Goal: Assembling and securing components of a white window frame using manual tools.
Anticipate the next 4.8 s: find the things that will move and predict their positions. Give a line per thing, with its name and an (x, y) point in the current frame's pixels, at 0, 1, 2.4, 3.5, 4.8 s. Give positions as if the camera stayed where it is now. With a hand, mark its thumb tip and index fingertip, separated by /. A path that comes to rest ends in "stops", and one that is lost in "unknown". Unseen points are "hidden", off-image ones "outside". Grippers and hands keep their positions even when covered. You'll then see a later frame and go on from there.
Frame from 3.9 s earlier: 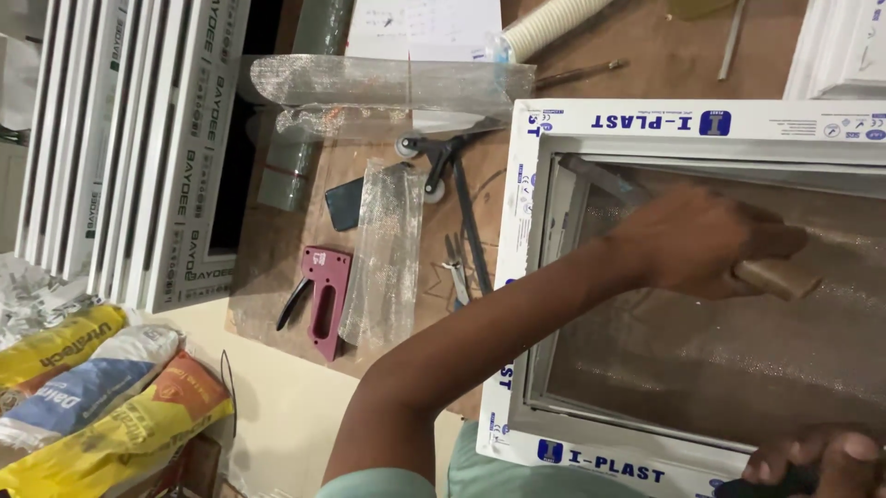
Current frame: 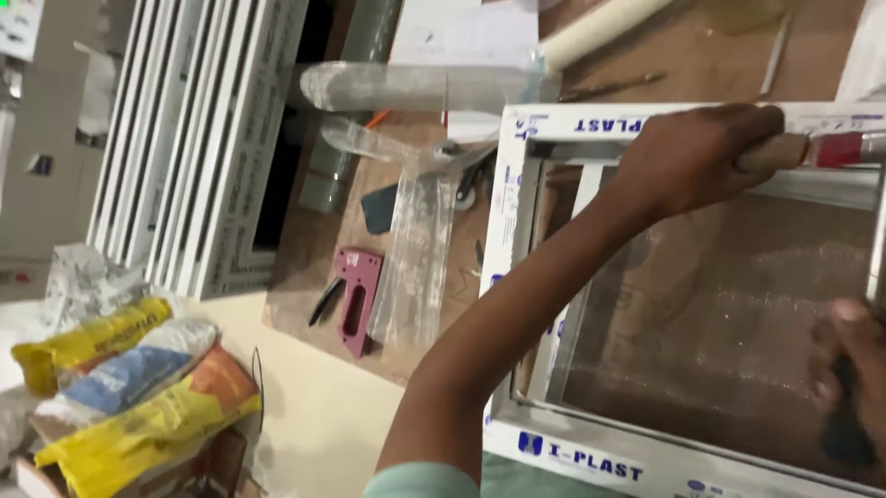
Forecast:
wooden-handled chisel: (699, 158) (706, 179) (472, 169) (359, 244) (738, 255)
red-tipped mallet with black grip: hidden (856, 378) outside outside outside
white I-PLAST window frame: (706, 297) (706, 297) (756, 298) (737, 315) (719, 294)
left hand: (780, 165)/(782, 128) (770, 209)/(768, 168) (564, 181)/(562, 190) (420, 186)/(416, 193) (791, 264)/(716, 184)

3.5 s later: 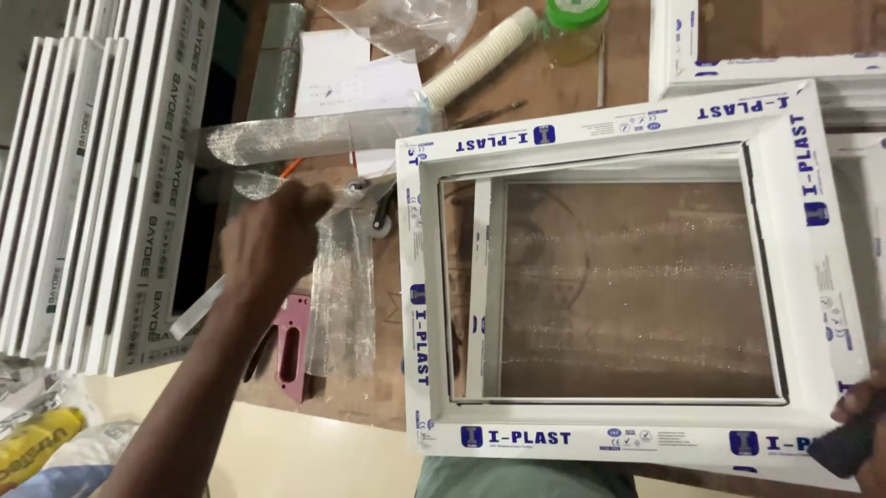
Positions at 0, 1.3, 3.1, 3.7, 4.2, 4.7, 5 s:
wooden-handled chisel: (270, 256) (533, 182) (638, 173) (652, 164) (643, 178) (649, 170) (646, 170)
red-tipped mallet with black grip: (856, 440) outside hidden (735, 176) (718, 163) (721, 155) (723, 150)
white I-PLAST window frame: (616, 284) (587, 260) stops
left hand: (322, 196)/(321, 206) (554, 175)/(514, 140) (690, 164)/(663, 144) (695, 151)/(667, 149) (704, 159)/(668, 150) (710, 151)/(677, 149) (710, 156)/(677, 152)
right hand: (865, 360)/(850, 361) outside unknown

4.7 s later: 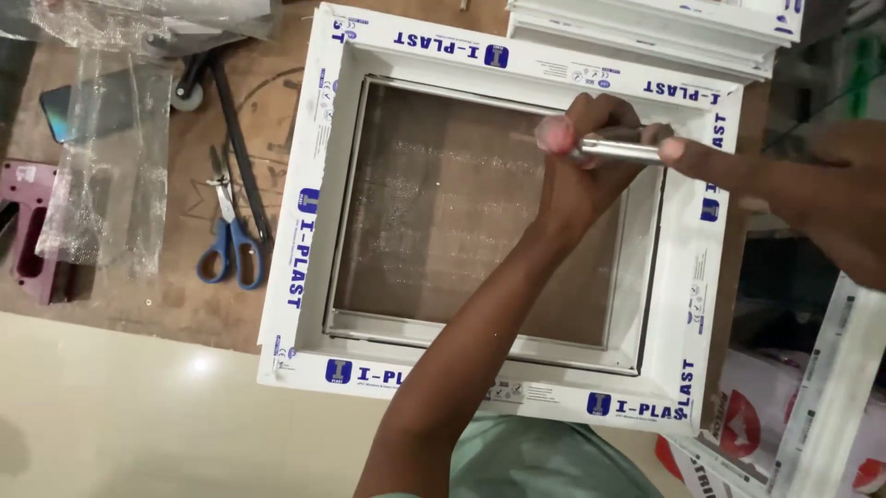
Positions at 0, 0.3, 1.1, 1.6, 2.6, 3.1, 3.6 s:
wooden-handled chisel: (595, 149) (595, 148) (597, 137) (603, 132) (609, 108) (620, 103) (637, 105)
red-tipped mallet with black grip: (671, 151) (672, 146) (623, 111) (643, 151) (657, 105) (658, 78) (659, 47)
left hand: (661, 144)/(629, 133) (661, 150)/(634, 137) (649, 144)/(628, 136) (666, 140)/(636, 117) (628, 107)/(601, 86) (638, 113)/(597, 75) (647, 114)/(619, 82)

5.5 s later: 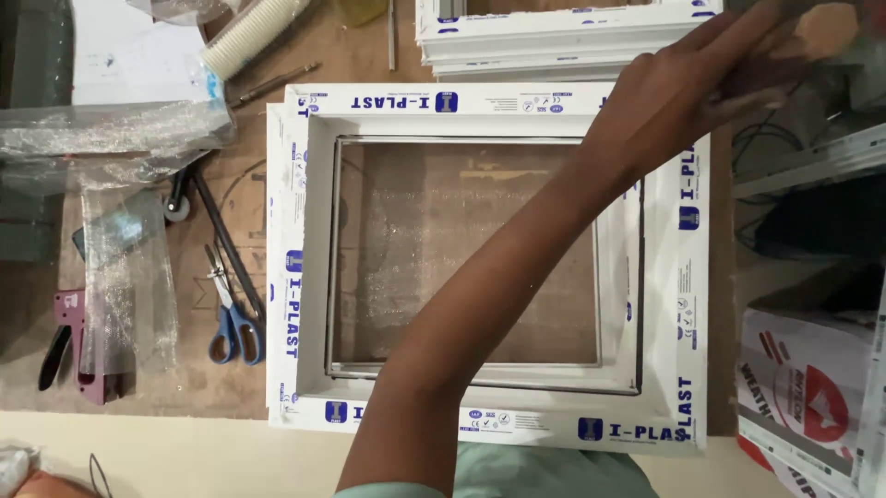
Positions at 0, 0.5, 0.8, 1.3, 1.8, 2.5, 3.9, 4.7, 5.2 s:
wooden-handled chisel: (789, 48) (806, 49) (802, 63) (838, 240) (758, 310) (378, 406) (430, 364) (712, 414) (701, 418)
red-tipped mallet with black grip: hidden hidden hidden (835, 306) (787, 342) (553, 308) (242, 272) stops
left hand: (778, 106)/outside (756, 93)/(776, 10) (800, 130)/(802, 39) (799, 294)/(800, 191) (606, 411)/(615, 385) (385, 417)/(384, 358) (402, 407)/(420, 375) (705, 90)/(685, 97) (688, 86)/(669, 94)

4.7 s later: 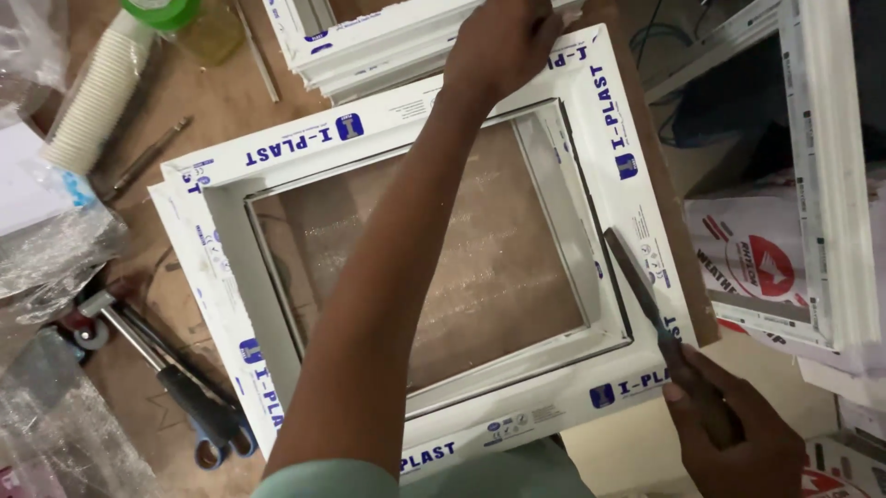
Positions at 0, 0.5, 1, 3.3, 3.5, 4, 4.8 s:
wooden-handled chisel: (669, 339) (661, 344) (662, 347) (628, 134) (640, 128) (690, 119) (666, 142)
left hand: (558, 19)/(544, 31) (543, 18)/(528, 32) (545, 22)/(528, 33) (484, 141)/(469, 87) (495, 133)/(481, 95) (483, 125)/(462, 94) (486, 126)/(463, 94)
right hand: (672, 391)/(692, 355) (665, 397)/(683, 363) (666, 400)/(683, 362) (624, 142)/(621, 152) (595, 144)/(606, 146) (591, 116)/(592, 132) (570, 122)/(584, 118)

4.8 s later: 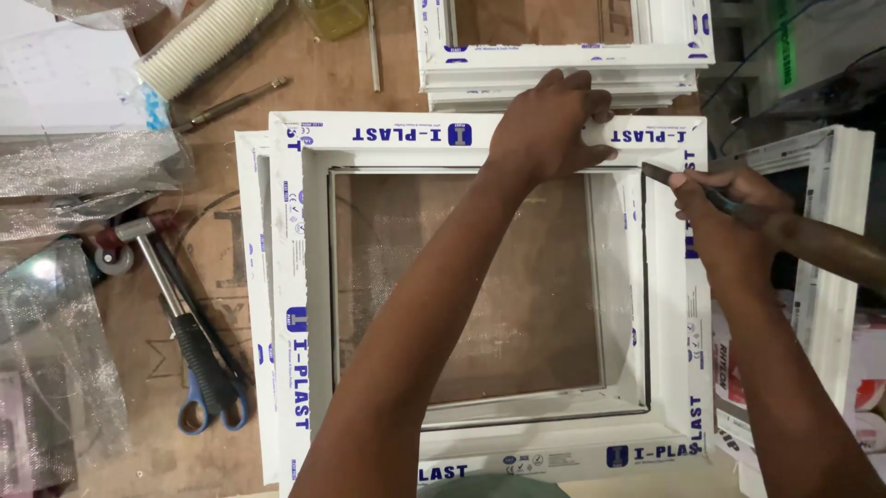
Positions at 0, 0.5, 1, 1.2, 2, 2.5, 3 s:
wooden-handled chisel: (766, 221) (776, 249) (777, 299) (783, 306) (753, 414) (768, 228) (754, 216)
left hand: (605, 155)/(595, 120) (604, 155)/(595, 120) (605, 155)/(595, 119) (608, 150)/(604, 116) (694, 315)/(690, 313) (627, 106)/(594, 111) (622, 149)/(601, 113)
right hand: (679, 177)/(689, 178) (677, 215)/(691, 214) (682, 263)/(690, 263) (698, 277)/(705, 273) (733, 350)/(701, 319) (681, 198)/(683, 192) (679, 193)/(674, 190)

